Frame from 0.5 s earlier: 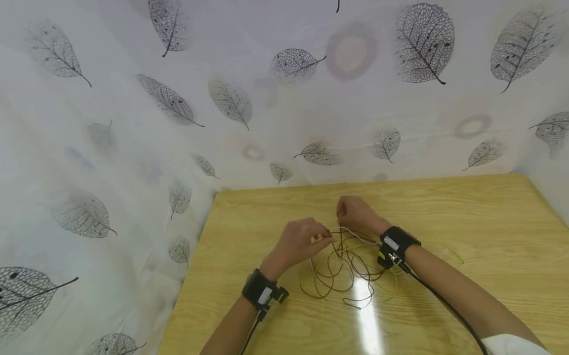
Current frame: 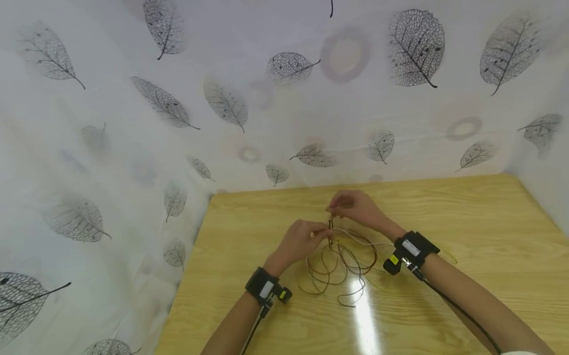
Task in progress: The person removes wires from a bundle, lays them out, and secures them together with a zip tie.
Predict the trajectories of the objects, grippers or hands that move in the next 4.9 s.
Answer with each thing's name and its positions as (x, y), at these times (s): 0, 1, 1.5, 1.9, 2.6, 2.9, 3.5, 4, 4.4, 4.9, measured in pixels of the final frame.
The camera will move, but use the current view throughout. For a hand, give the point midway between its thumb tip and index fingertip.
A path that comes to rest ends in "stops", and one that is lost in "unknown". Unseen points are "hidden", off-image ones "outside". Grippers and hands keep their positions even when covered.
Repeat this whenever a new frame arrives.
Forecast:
right hand: (330, 211) (330, 223) (329, 223) (328, 225) (330, 226) (331, 227) (332, 220) (333, 213) (331, 217) (334, 204)

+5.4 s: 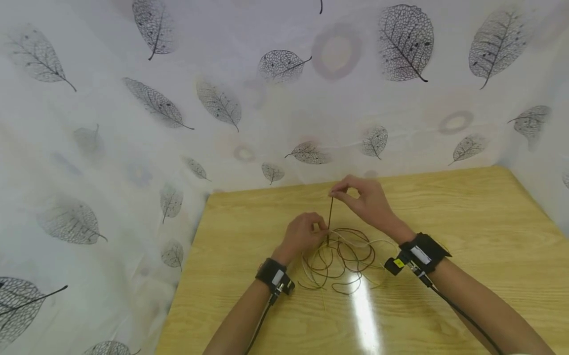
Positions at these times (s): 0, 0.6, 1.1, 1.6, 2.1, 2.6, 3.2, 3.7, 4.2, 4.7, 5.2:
right hand: (332, 195) (339, 181) (330, 216) (334, 235) (345, 237) (348, 235) (337, 237) (344, 245) (342, 243) (359, 243) (365, 234)

